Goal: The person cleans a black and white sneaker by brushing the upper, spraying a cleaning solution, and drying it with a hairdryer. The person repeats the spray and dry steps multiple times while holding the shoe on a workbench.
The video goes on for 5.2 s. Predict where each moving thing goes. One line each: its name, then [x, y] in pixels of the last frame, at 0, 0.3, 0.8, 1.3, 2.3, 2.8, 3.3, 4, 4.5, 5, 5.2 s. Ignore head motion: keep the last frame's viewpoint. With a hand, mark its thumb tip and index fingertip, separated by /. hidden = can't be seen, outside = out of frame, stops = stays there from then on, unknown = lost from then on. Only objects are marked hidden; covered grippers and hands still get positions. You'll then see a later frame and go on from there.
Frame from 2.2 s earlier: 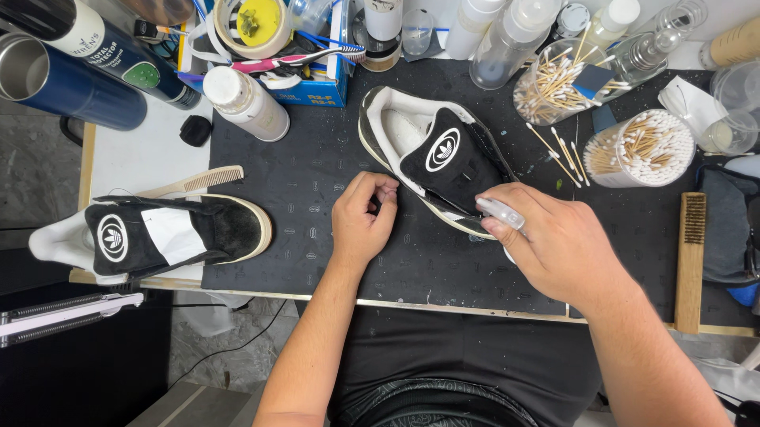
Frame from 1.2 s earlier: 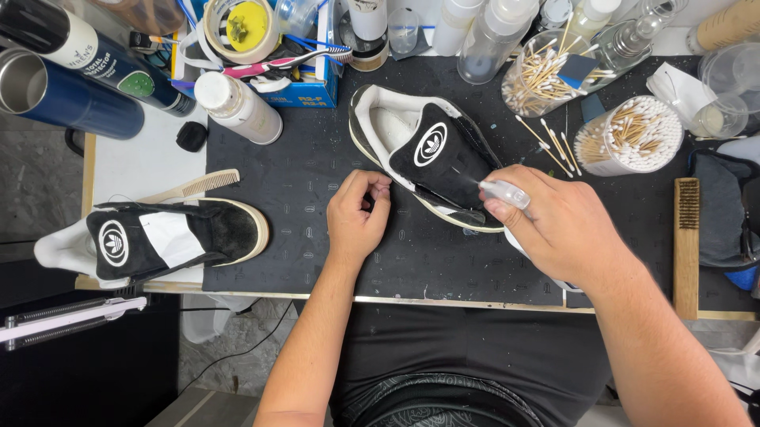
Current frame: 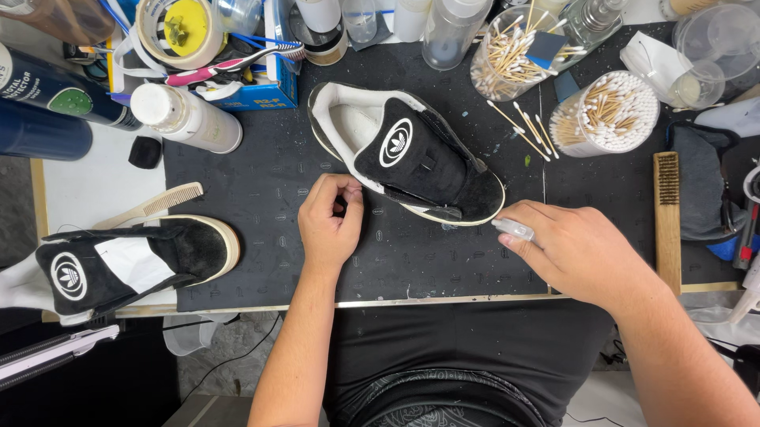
white spray bottle with blue label: [540, 250] [558, 246] [566, 242] [570, 241] [571, 249] [567, 248] [571, 245] [602, 207] [622, 190] [619, 198] [630, 194]
right hand: [505, 243]/[505, 223] [519, 232]/[520, 214] [523, 215]/[520, 198] [526, 204]/[524, 186] [530, 222]/[527, 206] [524, 232]/[524, 215] [530, 221]/[531, 204] [624, 178]/[626, 150] [622, 218]/[682, 162] [580, 210]/[690, 187] [586, 197]/[713, 186]

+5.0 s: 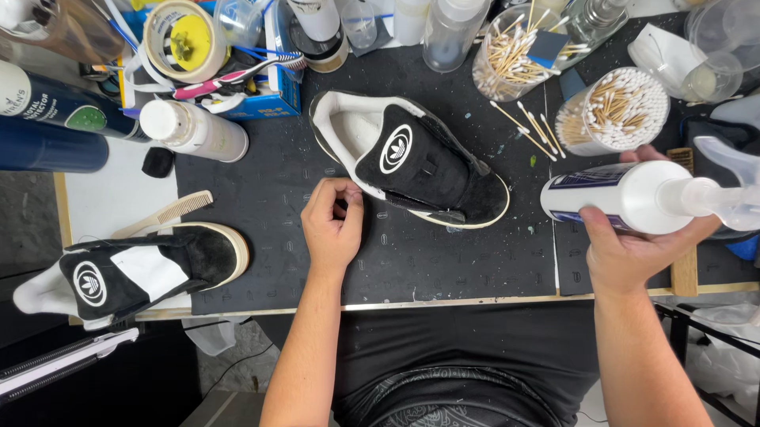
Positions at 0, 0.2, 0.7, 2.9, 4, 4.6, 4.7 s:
black and white sneaker: [410, 160] [410, 160] [410, 160] [394, 195] [373, 185] stops
white spray bottle with blue label: [627, 197] [639, 193] [636, 200] [695, 179] stops
pink and white hairdryer: hidden hidden hidden outside [520, 184] [535, 173] [536, 171]
left hand: [356, 192]/[356, 188] [357, 195]/[355, 191] [355, 191]/[355, 188] [392, 246]/[370, 196] [368, 205]/[347, 163] [362, 221]/[349, 202] [336, 235]/[326, 229]
right hand: [587, 209]/[703, 184] [593, 196]/[728, 183] [605, 212]/[694, 174] outside [531, 232]/[525, 198] [530, 215]/[519, 199] [532, 213]/[520, 197]

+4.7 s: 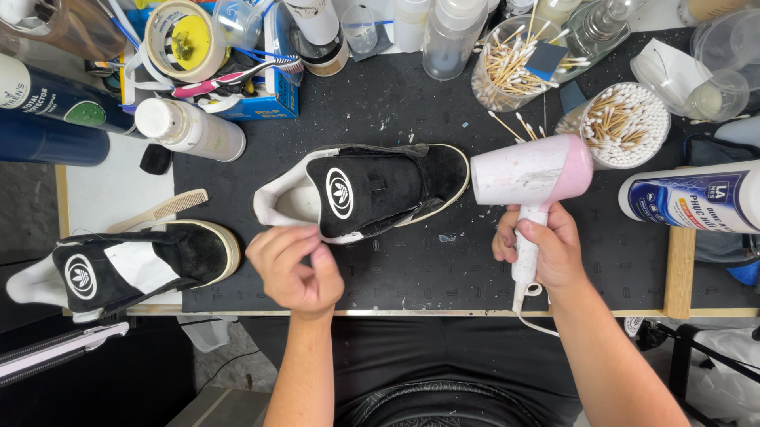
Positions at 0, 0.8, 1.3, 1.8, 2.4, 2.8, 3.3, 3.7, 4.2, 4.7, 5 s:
left hand: [325, 239]/[315, 234] [272, 220]/[254, 188] stops

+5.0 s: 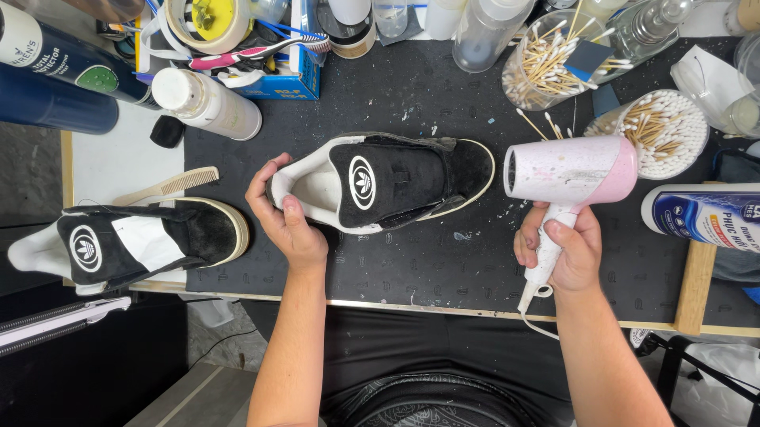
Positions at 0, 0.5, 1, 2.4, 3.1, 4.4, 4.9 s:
left hand: [288, 198]/[273, 165] [289, 196]/[274, 166] [315, 207]/[270, 180] [386, 183]/[367, 141] [310, 231]/[281, 221] unknown

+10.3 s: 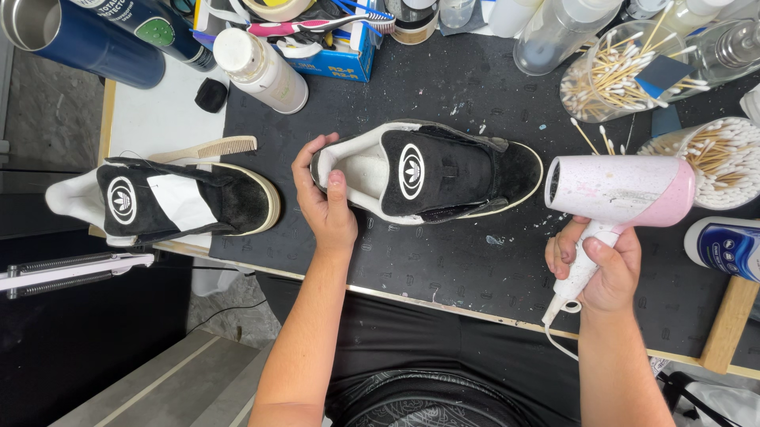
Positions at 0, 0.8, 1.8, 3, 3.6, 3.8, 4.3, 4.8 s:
left hand: [337, 172]/[323, 140] [342, 180]/[315, 145] [429, 194]/[428, 162] [376, 195]/[369, 179] [366, 211]/[365, 198] [386, 177]/[415, 150] [391, 164]/[450, 146] [376, 182]/[407, 131]

